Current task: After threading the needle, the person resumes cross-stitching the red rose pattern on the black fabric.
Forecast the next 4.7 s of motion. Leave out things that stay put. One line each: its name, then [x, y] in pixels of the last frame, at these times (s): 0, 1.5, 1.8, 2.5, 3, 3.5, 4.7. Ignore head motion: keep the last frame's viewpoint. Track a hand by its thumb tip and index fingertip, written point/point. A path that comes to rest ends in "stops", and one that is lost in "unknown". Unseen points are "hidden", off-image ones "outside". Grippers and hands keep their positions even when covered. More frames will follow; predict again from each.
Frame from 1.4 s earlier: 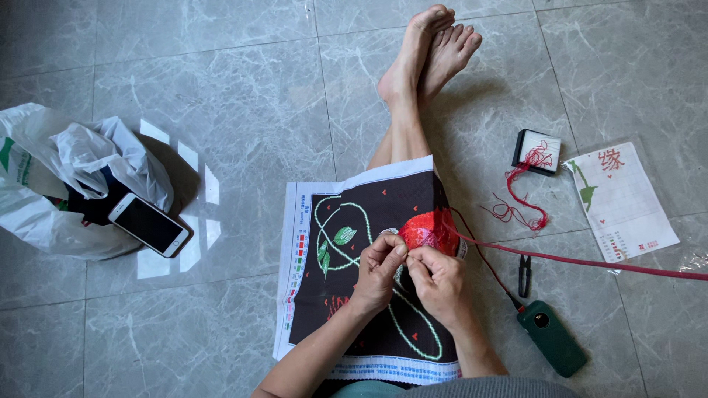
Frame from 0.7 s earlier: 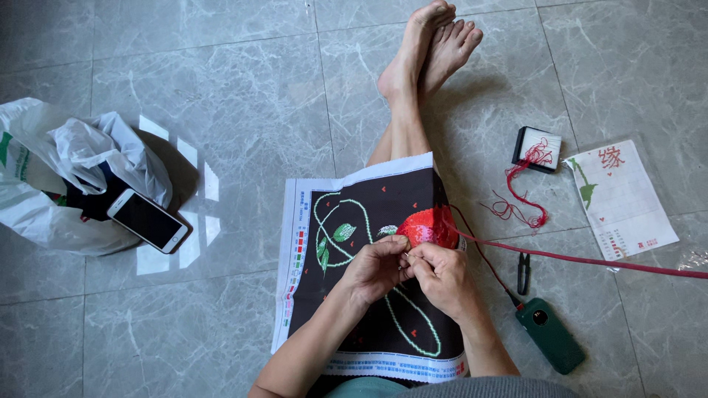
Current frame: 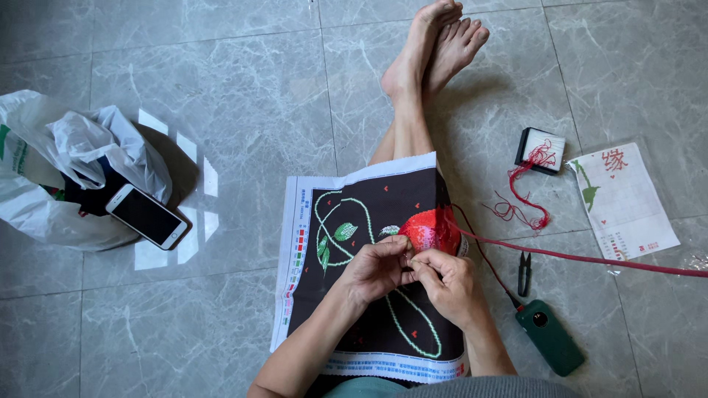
left hand: [407, 243]/[411, 244] [403, 264]/[405, 263] [400, 268]/[405, 266] [408, 261]/[408, 264] [394, 266]/[399, 263] [394, 269]/[399, 265] [407, 265]/[407, 265]
right hand: [416, 265]/[404, 272] [420, 276]/[415, 271] [421, 280]/[416, 273] [423, 280]/[418, 272] [413, 283]/[406, 282] [410, 280]/[403, 287] [411, 271]/[406, 279]

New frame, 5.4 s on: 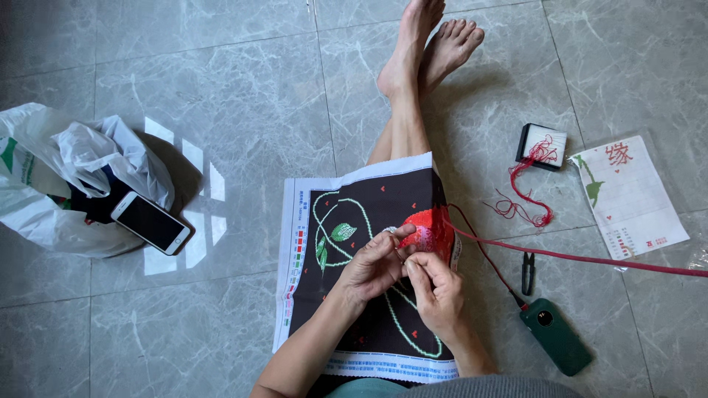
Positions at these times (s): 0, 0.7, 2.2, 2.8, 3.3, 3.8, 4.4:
single red thread strand: hidden hidden [408, 258] [434, 244] [413, 255] [425, 248] [422, 255]
left hand: [389, 240]/[394, 241] [398, 238]/[406, 238] [411, 269]/[407, 219] [414, 250]/[415, 248] [418, 251]/[419, 249] [408, 249]/[412, 248] [410, 250]/[414, 251]
right hand: [413, 266]/[406, 271] [413, 258]/[407, 260] [408, 257]/[403, 256] [461, 220]/[457, 220] [411, 242]/[410, 242] [443, 252]/[443, 248] [432, 261]/[433, 259]

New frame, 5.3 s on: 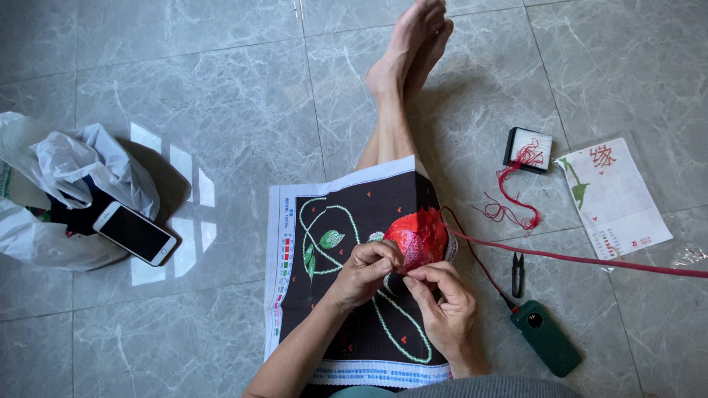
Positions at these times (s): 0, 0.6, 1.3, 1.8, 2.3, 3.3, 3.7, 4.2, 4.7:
single red thread strand: [403, 273] [414, 270] [413, 268] [409, 268] [398, 274] [393, 273] [394, 274] [397, 273] [409, 253]
left hand: [390, 262]/[396, 266] [408, 260]/[407, 258] [406, 261]/[404, 256] [401, 259]/[403, 260] [392, 270]/[398, 265] [387, 268]/[393, 263] [386, 269]/[394, 264] [393, 270]/[398, 267] [405, 250]/[411, 248]
right hand: [409, 279]/[412, 276] [424, 279]/[425, 274] [422, 276]/[424, 271] [418, 276]/[420, 269] [406, 282]/[405, 277] [401, 279]/[397, 280] [400, 279]/[396, 284] [403, 276]/[400, 284] [411, 259]/[408, 268]

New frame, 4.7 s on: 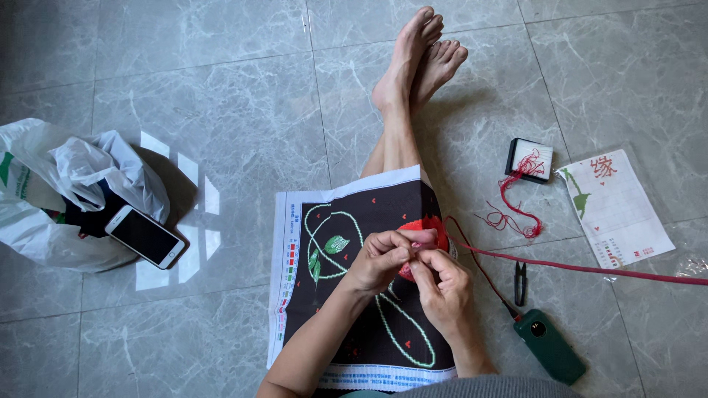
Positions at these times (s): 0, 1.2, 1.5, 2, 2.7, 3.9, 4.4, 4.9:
small black and white needle box: [530, 160] [530, 160] [530, 160] [530, 160] [530, 160] [530, 160] [530, 160] [507, 160]
single red thread strand: [412, 253] hidden hidden [367, 203] stops
left hand: [408, 253]/[413, 251] [323, 153]/[326, 156] [288, 147]/[264, 135] [370, 238]/[371, 230] [376, 235]/[376, 229] [503, 175]/[519, 157] [503, 178]/[516, 153] [521, 171]/[535, 163]
right hand: [413, 261]/[410, 270] [407, 314]/[408, 315] [474, 280]/[472, 282] [551, 168]/[556, 169] [530, 139]/[531, 142] [535, 157]/[535, 161] [545, 155]/[548, 154] [542, 157]/[546, 156]

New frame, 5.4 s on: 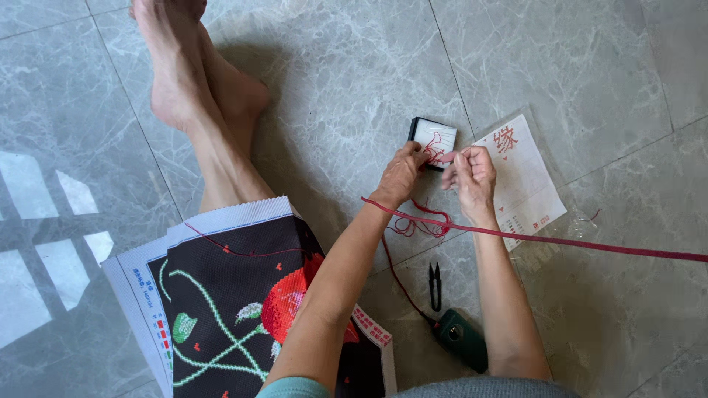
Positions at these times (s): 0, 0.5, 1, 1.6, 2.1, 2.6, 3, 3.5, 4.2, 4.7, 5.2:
left hand: [419, 170]/[429, 158] [411, 174]/[427, 160] [412, 173]/[423, 163] [406, 174]/[425, 154] [407, 183]/[426, 161] [398, 182]/[412, 152] [398, 177]/[418, 158] [400, 176]/[415, 161] [401, 181]/[416, 169] [404, 185]/[418, 175] [406, 182]/[418, 175]
right hand: [458, 153]/[459, 156] [473, 163]/[475, 163] [515, 227]/[521, 227] [523, 291]/[522, 290] [522, 225]/[522, 223] [442, 158]/[452, 157] [445, 164]/[448, 161] [454, 158]/[452, 162] [449, 166]/[452, 160] [477, 162]/[476, 158] [428, 142]/[429, 150]

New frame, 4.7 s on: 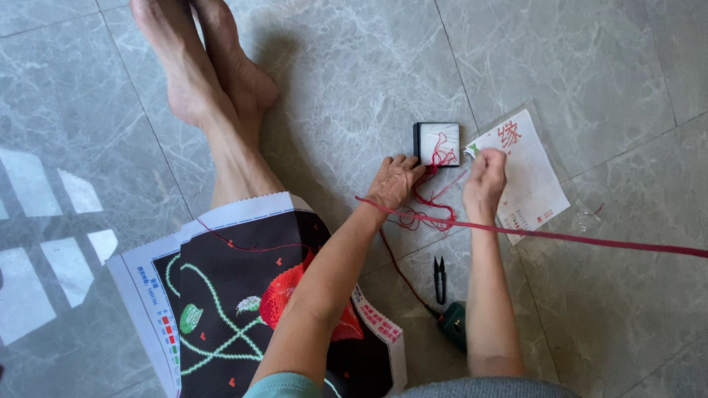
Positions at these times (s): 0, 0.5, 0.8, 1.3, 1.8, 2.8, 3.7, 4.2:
small black and white needle box: [437, 145] [437, 145] [437, 145] [437, 145] [441, 148] [438, 148] [418, 144] [386, 130]
red embroidery floss bundle: [427, 196] [425, 197] [426, 197] [428, 195] [427, 195] [421, 198] [435, 189] [431, 163]
left hand: [409, 180]/[423, 171] [411, 177]/[423, 171] [410, 177]/[423, 170] [409, 181]/[420, 159] [412, 175]/[419, 155] [413, 179]/[429, 166] [410, 176]/[415, 169] [399, 168]/[405, 159]
right hand: [482, 157]/[481, 153] [433, 138]/[434, 145] [425, 145]/[426, 147] [459, 160]/[460, 156] [474, 159]/[473, 153] [436, 170]/[443, 168] [495, 178]/[494, 175] [581, 194]/[584, 191]

